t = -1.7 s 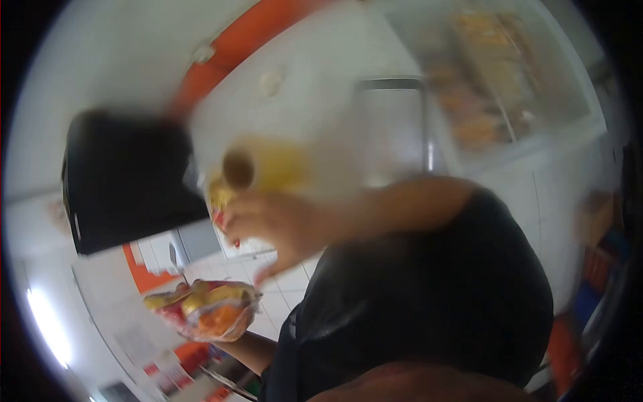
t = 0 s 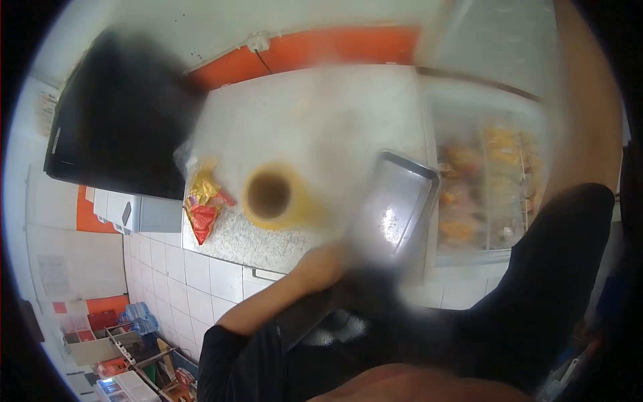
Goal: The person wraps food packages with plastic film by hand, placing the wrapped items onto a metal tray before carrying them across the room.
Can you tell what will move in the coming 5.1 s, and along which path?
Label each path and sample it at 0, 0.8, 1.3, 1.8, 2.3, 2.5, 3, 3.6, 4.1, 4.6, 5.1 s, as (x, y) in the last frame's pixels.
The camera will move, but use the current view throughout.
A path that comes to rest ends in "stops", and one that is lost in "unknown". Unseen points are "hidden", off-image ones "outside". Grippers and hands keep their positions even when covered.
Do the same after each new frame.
metal tray: hidden (399, 210) (408, 258) (406, 245) (405, 214) (385, 204) (366, 210) (366, 210) (366, 210) (366, 210) (379, 200)
red and gold foil wrapper: (205, 202) (205, 202) (205, 202) (205, 202) (197, 197) (204, 195) (222, 220) (228, 231) (224, 233) (233, 236) (242, 239)
white chest freezer lid: hidden (514, 78) (517, 124) (496, 200) stops

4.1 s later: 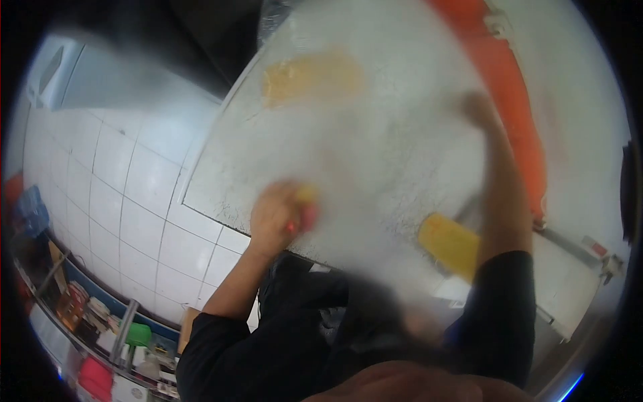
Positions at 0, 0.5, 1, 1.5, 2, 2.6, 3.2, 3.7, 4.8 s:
metal tray: (463, 254) (463, 254) (459, 240) (407, 336) (346, 393) (348, 401) (384, 391) (426, 365) (466, 347)
red and gold foil wrapper: (304, 209) (314, 217) (323, 223) (400, 337) (356, 397) (346, 400) (387, 393) (438, 361) (494, 318)
crumpled white plastic: (471, 126) (471, 126) (471, 126) (417, 303) hidden hidden hidden hidden (491, 304)

